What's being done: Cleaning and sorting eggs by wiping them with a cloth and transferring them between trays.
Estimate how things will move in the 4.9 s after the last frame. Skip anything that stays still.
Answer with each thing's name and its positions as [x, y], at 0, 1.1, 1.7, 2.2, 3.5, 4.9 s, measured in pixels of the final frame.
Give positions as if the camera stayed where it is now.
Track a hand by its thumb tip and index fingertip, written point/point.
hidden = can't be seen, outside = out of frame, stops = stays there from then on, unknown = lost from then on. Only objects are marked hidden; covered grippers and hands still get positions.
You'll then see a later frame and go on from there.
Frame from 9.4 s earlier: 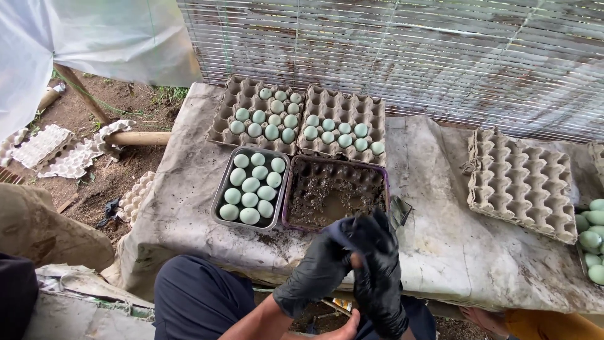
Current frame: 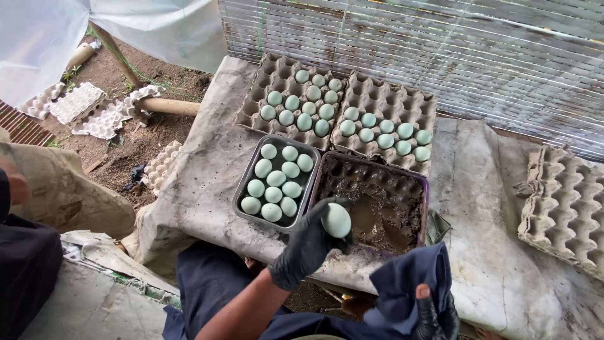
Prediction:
dark blue cloth: [411, 281] [353, 217] [355, 242] [359, 207] [358, 212] [357, 219]
left hand: [325, 203]/[344, 202] [350, 219]/[344, 184] [333, 196]/[338, 173] [360, 220]/[375, 222] [353, 213]/[364, 197] [343, 199]/[347, 180]
right hand: [419, 283]/[400, 272] [361, 234]/[348, 211] [354, 254]/[352, 226] [367, 227]/[358, 199] [350, 243]/[354, 209] [348, 238]/[358, 206]

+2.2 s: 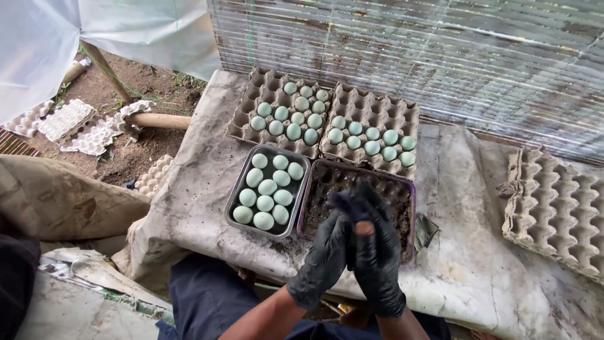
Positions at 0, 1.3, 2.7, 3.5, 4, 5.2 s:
dark blue cloth: [347, 206] [346, 211] [347, 218] [366, 208] [374, 218] [374, 202]
left hand: [349, 220]/[364, 221] [343, 213]/[353, 198] [333, 200]/[336, 182] [342, 209]/[358, 198] [354, 208]/[359, 195] [349, 216]/[367, 209]
right hand: [356, 224]/[347, 198] [340, 240]/[343, 209] [338, 237]/[347, 206] [368, 219]/[358, 201] [370, 237]/[375, 201] [353, 231]/[367, 202]

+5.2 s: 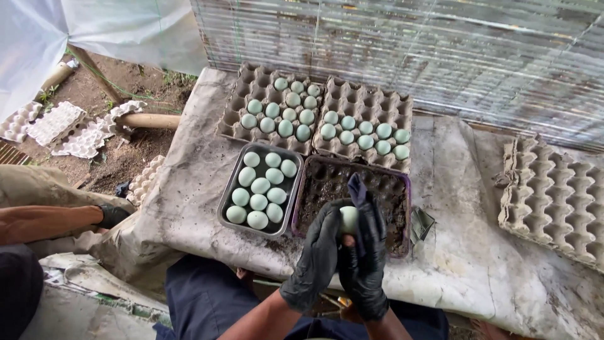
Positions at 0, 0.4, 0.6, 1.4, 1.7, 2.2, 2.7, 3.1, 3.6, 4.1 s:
dark blue cloth: [360, 200] [356, 190] [337, 211] [363, 217] [373, 200] [363, 212] [371, 205] [378, 217] [388, 229] [370, 203]
pale green egg: [348, 220] [350, 219] [349, 216] [345, 201] [364, 227] [368, 236] [367, 229] [361, 226] [354, 215] [363, 226]
left hand: [337, 214]/[355, 206] [338, 208]/[353, 203] [338, 213]/[346, 212] [343, 212]/[353, 197] [364, 245]/[361, 208] [361, 262]/[374, 227] [366, 250]/[364, 212] [359, 245]/[362, 209] [345, 233]/[347, 200] [363, 249]/[358, 205]
right hand: [339, 231]/[352, 201] [360, 214]/[346, 185] [331, 241]/[326, 217] [363, 245]/[376, 214] [393, 204]/[365, 184] [386, 213]/[369, 212] [388, 221]/[372, 199] [374, 240]/[369, 209] [396, 228]/[397, 201] [378, 229]/[371, 201]

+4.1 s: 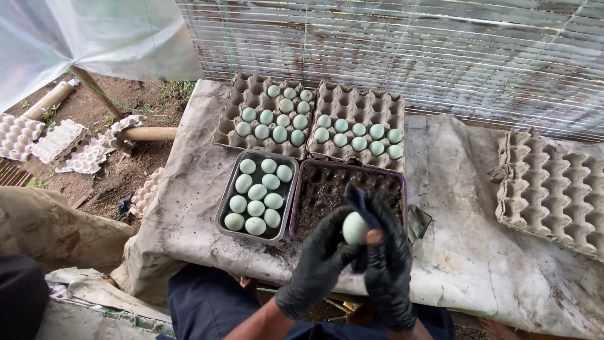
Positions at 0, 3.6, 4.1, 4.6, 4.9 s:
dark blue cloth: [362, 206] hidden [385, 236] [381, 222] [377, 196]
pale green egg: [355, 229] [339, 108] stops
left hand: [358, 252]/[351, 208] [279, 157]/[283, 156] [389, 246]/[397, 238] [368, 211]/[369, 193] [389, 225]/[396, 208]

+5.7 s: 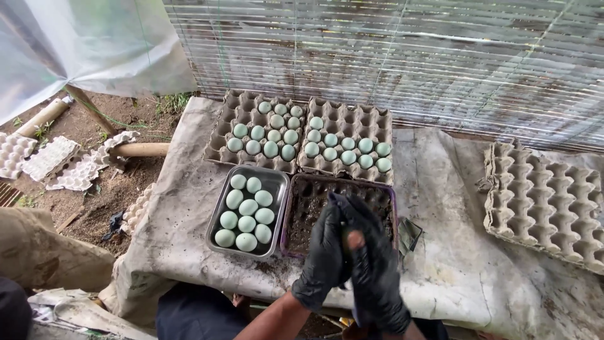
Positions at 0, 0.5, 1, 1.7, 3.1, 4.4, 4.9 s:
dark blue cloth: [342, 208] [362, 247] [347, 211] [336, 203] [348, 242] [360, 235] [365, 221]
pale green egg: hidden [344, 241] hidden hidden hidden [347, 221] [356, 227]
left hand: [335, 209]/[355, 209] [323, 215]/[350, 226] [356, 232]/[358, 224] [344, 220]/[355, 213] [364, 260]/[343, 182] [346, 236]/[355, 206] [356, 246]/[361, 217]
right hand: [349, 233]/[340, 203] [363, 210]/[354, 203] [345, 237]/[341, 206] [350, 242]/[355, 213] [346, 256]/[347, 219] [348, 265]/[359, 218] [366, 238]/[366, 205]

